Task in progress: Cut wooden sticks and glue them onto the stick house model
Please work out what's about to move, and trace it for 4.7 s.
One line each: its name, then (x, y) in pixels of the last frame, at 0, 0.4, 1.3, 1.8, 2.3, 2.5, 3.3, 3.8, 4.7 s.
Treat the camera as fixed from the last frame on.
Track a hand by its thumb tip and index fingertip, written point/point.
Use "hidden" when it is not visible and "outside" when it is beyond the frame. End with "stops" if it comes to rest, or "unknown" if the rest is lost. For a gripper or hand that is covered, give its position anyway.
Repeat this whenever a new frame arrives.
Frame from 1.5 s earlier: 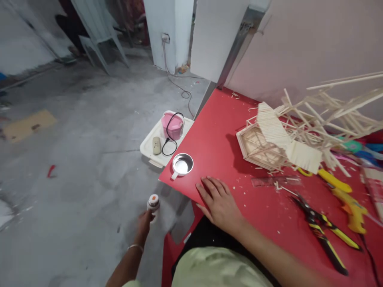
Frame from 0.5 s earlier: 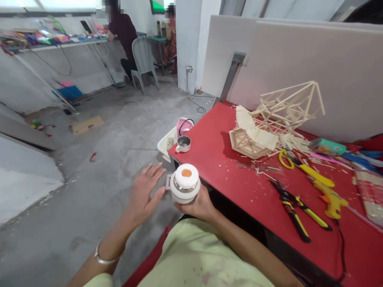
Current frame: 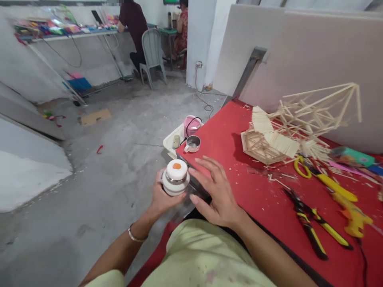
white thermos bottle: (176, 178) (176, 179) (160, 145) (161, 136) (161, 134) (162, 132) (164, 128) (162, 129) (160, 133)
left hand: (184, 191)/(169, 170) (184, 191)/(171, 170) (173, 153)/(169, 138) (174, 146)/(175, 131) (174, 145)/(176, 129) (176, 143)/(178, 129) (177, 142)/(182, 126) (175, 141)/(181, 126) (174, 146)/(176, 128)
right hand: (193, 195)/(189, 169) (186, 182)/(183, 169) (209, 172)/(209, 161) (208, 173)/(206, 164) (209, 174)/(206, 165) (211, 173)/(211, 160) stops

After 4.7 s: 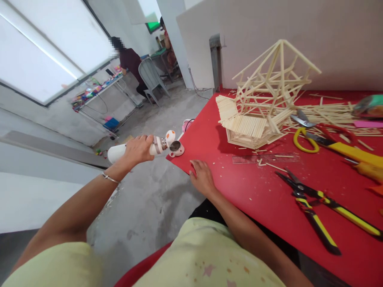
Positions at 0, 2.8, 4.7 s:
white thermos bottle: (138, 149) (173, 177) (186, 181)
left hand: (153, 155)/(152, 141) (174, 175)/(174, 177) (251, 225)/(252, 202)
right hand: (192, 171)/(190, 161) (196, 176)/(189, 158) (211, 217)/(221, 188)

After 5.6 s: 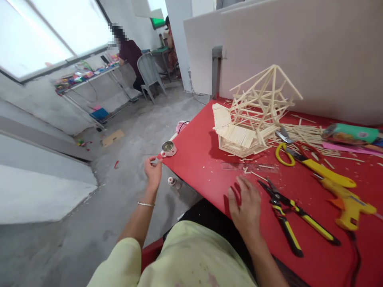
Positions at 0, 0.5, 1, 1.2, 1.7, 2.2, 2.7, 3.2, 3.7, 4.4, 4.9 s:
black and yellow snips: (285, 208) (285, 208) (285, 208) (285, 208) (280, 203) (282, 205) (310, 221) (337, 240) (292, 202) (348, 236) (329, 226)
left hand: (161, 159)/(157, 158) (164, 155)/(162, 154) (159, 155)/(156, 155) (156, 161)/(154, 162) (220, 188)/(212, 163) (284, 263)/(276, 209) (270, 220)/(259, 183) (294, 227)/(304, 215) (272, 174)/(261, 187) (296, 216)/(293, 217) (246, 167)/(245, 165)
right hand: (230, 192)/(237, 179) (223, 190)/(224, 179) (224, 190)/(223, 180) (224, 191)/(222, 182) (275, 214)/(294, 203) (279, 212)/(305, 205) (307, 218)/(316, 210) (333, 233)/(330, 220) (288, 203)/(308, 204) (353, 229)/(339, 226) (327, 219)/(321, 214)

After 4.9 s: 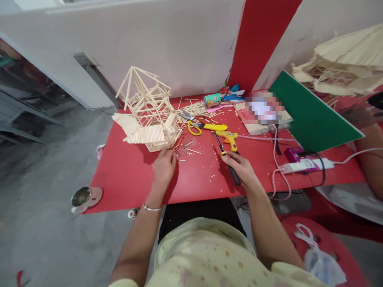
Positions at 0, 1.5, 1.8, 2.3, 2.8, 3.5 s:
black and yellow snips: (226, 158) (219, 157) (219, 157) (219, 157) (219, 157) (251, 132)
yellow hot glue gun: (229, 138) (229, 138) (242, 140) (235, 143) (226, 146) (255, 108)
left hand: (174, 154)/(174, 153) (180, 161)/(180, 162) (200, 160)/(196, 155) (220, 173)/(210, 156) (220, 173)/(210, 156) (230, 161)/(211, 145)
right hand: (222, 156)/(221, 154) (233, 148)/(237, 150) (243, 153)/(248, 153) (235, 156)/(241, 154) (233, 159)/(236, 159) (264, 136)/(273, 139)

